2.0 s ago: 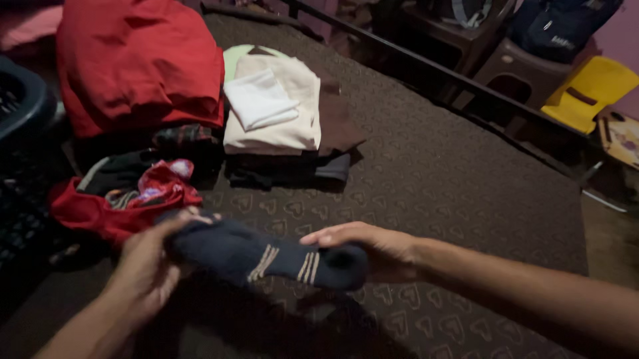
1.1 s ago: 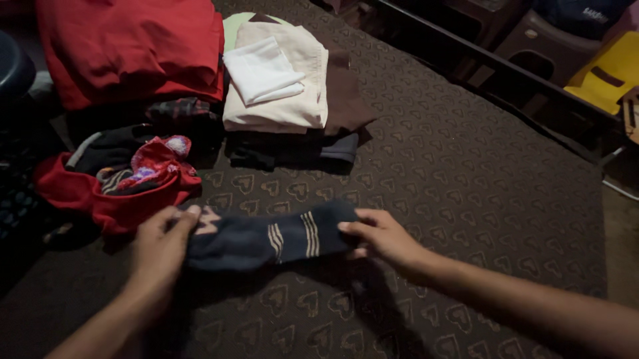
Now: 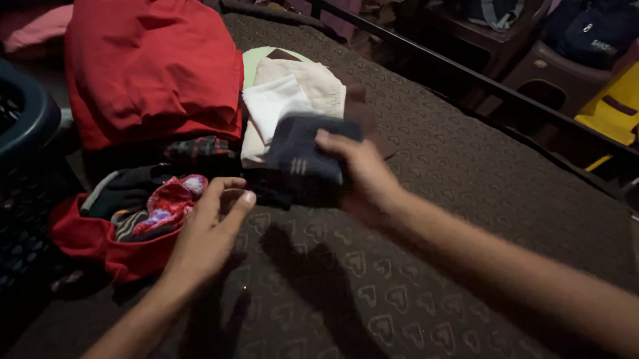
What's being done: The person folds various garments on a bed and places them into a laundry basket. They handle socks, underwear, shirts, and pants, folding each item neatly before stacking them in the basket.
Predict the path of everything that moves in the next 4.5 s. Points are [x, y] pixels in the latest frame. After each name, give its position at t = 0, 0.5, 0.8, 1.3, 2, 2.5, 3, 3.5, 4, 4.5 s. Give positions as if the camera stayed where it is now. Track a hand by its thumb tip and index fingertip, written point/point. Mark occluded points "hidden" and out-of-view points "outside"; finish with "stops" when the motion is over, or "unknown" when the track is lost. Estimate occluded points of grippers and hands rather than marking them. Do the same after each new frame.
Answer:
navy sock with beige stripes: [308, 155] [282, 110] [295, 112] stops
plain red sock: [120, 254] [120, 254] [124, 212] [264, 294] [289, 333] [259, 259] [280, 294] [331, 282] [303, 303] [268, 222]
red fuzzy cloth with pink and purple spots: [175, 201] [175, 201] [188, 181] [281, 221] [375, 312] stops
left hand: [250, 195]/[246, 183] [192, 231]/[186, 190] [169, 224]/[184, 188] [261, 270]/[238, 215] [296, 331]/[298, 289] [189, 209]/[192, 208] [240, 212]/[327, 230] [282, 242]/[297, 244] [286, 211]/[308, 209] [261, 191]/[273, 186]
right hand: [321, 140]/[315, 144] [272, 168]/[281, 116] [250, 203]/[250, 140] [302, 253]/[292, 238] [333, 358]/[337, 329] [347, 323]/[339, 306] [322, 289]/[306, 277] [341, 239]/[342, 203] [326, 292]/[348, 268] [297, 187]/[274, 185]

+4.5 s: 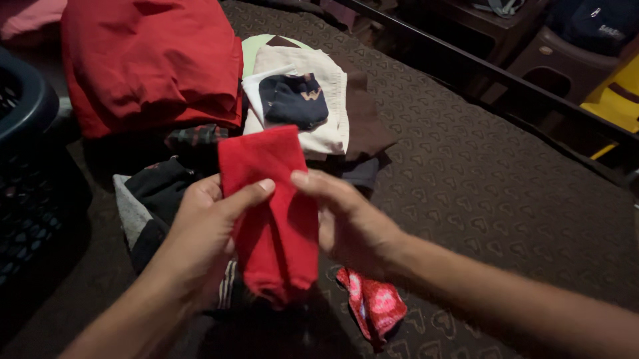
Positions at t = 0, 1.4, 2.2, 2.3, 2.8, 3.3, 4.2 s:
plain red sock: [272, 214] [294, 62] stops
red fuzzy cloth with pink and purple spots: [373, 304] [373, 304] [362, 270] [345, 262] [371, 79] [299, 76] [311, 89]
navy sock with beige stripes: [228, 287] [228, 287] [228, 287] [228, 287] [228, 287] [236, 283] [345, 300]
left hand: [264, 183]/[275, 178] [277, 279]/[271, 240] [325, 232]/[330, 227] [307, 218]/[318, 215] [285, 230]/[276, 203] [264, 292]/[259, 234] [270, 279]/[258, 279]
right hand: [301, 179]/[276, 178] [323, 248]/[326, 200] [359, 266]/[347, 247] [354, 260]/[343, 248] [375, 73]/[373, 53] [306, 119]/[306, 87] [386, 263]/[375, 249]

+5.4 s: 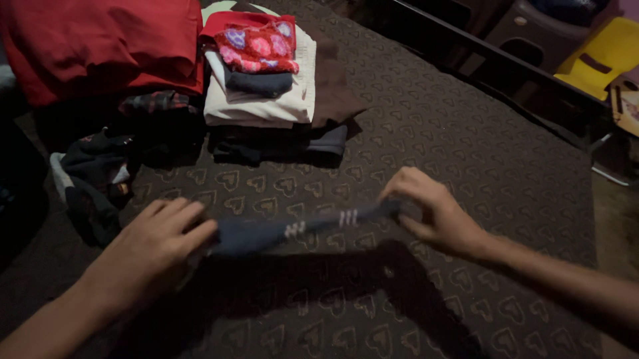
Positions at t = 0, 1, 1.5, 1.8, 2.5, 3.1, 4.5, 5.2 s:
navy sock with beige stripes: [290, 231] [294, 230] [311, 239] [312, 239] [285, 231] [272, 175] [246, 39] [246, 39]
black sock with red stripes: [90, 207] [90, 207] [90, 207] [90, 207] [90, 207] [90, 207] [260, 219] [286, 185]
gray sock with orange markings: [92, 163] [92, 163] [92, 163] [92, 163] [92, 163] [92, 163] [249, 260] [245, 299]
left hand: [182, 263]/[215, 226] [165, 203]/[174, 220] [164, 254]/[195, 232] [234, 235]/[212, 224] [258, 185]/[277, 212] [248, 162]/[253, 151] [222, 259]/[244, 204] [219, 190]/[231, 191]
right hand: [391, 220]/[381, 208] [402, 201]/[389, 209] [406, 251]/[385, 231] [381, 234]/[391, 220] [295, 241]/[288, 224] [291, 153]/[276, 164] [308, 193]/[303, 190] [347, 174]/[336, 150]

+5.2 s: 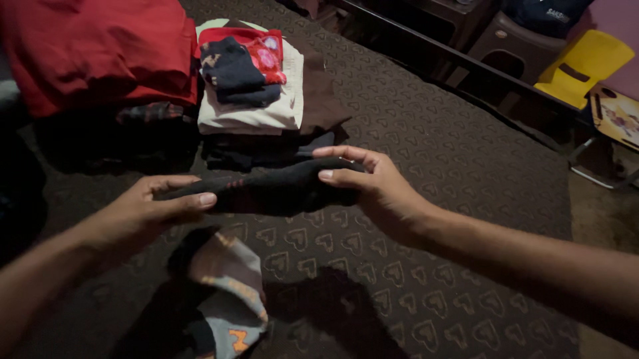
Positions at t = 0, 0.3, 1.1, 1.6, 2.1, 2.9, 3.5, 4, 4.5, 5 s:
black sock with red stripes: [265, 189] [265, 237] [260, 238] [254, 229] [261, 197] [264, 229] [237, 180] [252, 92] [234, 66] [234, 60]
gray sock with orange markings: [228, 289] [228, 289] [228, 289] [228, 289] [228, 289] [228, 289] [228, 289] [228, 289] [228, 289] [210, 268]
left hand: [208, 200]/[220, 202] [225, 224]/[230, 213] [193, 206]/[215, 229] [142, 195]/[169, 216] [161, 234]/[184, 215] [213, 215]/[207, 224] [230, 170]/[241, 170] [210, 122]/[210, 106] [234, 170]/[221, 148] [223, 244]/[213, 258]
right hand: [319, 178]/[311, 159] [334, 244]/[311, 225] [320, 221]/[313, 226] [347, 195]/[344, 212] [343, 215]/[330, 206] [324, 245]/[323, 239] [261, 174]/[267, 148] [275, 59]/[263, 72] [225, 92]/[222, 59] [237, 250]/[227, 188]

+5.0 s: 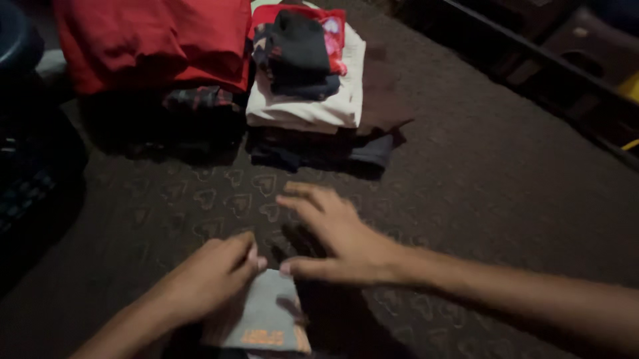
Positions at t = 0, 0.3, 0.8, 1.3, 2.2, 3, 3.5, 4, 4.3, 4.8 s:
gray sock with orange markings: [262, 314] [267, 290] [300, 265] [304, 253] [304, 262] [311, 244] [306, 173] [207, 166] [146, 138] [179, 165]
dark blue plastic laundry basket: [30, 135] [30, 135] [30, 135] [30, 135] [30, 135] [30, 135] [30, 135] [30, 135] outside outside
left hand: [264, 258]/[252, 271] [327, 228]/[333, 214] [227, 250]/[206, 248] [251, 253]/[245, 229] [239, 260]/[216, 232] [305, 204]/[305, 207] [303, 195]/[308, 138] [4, 133]/outside [41, 187]/[18, 157] [214, 316]/[222, 297]
right hand: [283, 274]/[276, 197] [328, 347]/[300, 298] [362, 275]/[358, 276] [354, 227]/[348, 230] [374, 280]/[383, 250] [338, 230]/[339, 190] [320, 204]/[306, 158] [191, 141]/[188, 134] [105, 132]/[112, 89] [206, 193]/[162, 147]

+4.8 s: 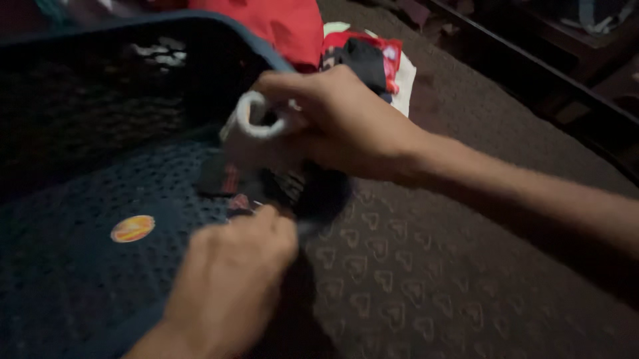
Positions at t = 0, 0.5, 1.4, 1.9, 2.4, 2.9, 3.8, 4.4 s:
gray sock with orange markings: [258, 135] [396, 235] [301, 223] [199, 175] [229, 215] [209, 183] [265, 204] [266, 202]
dark blue plastic laundry basket: [130, 189] [296, 221] [321, 227] [313, 221] stops
black sock with red stripes: [232, 187] [232, 187] [232, 187] [232, 187] [232, 187] [232, 187] [232, 187] [432, 273]
left hand: [268, 251]/[275, 238] [511, 350]/[498, 330] [229, 309]/[219, 293] [185, 228]/[176, 224] [176, 184]/[212, 148] [227, 208]/[215, 121] [212, 233]/[249, 190] [242, 249]/[277, 200]
right hand: [283, 150]/[262, 112] [404, 239]/[382, 221] [315, 220]/[304, 200] [233, 202]/[207, 181] [248, 233]/[213, 212] [233, 139]/[222, 129] [325, 248]/[295, 223] [423, 330]/[393, 298]

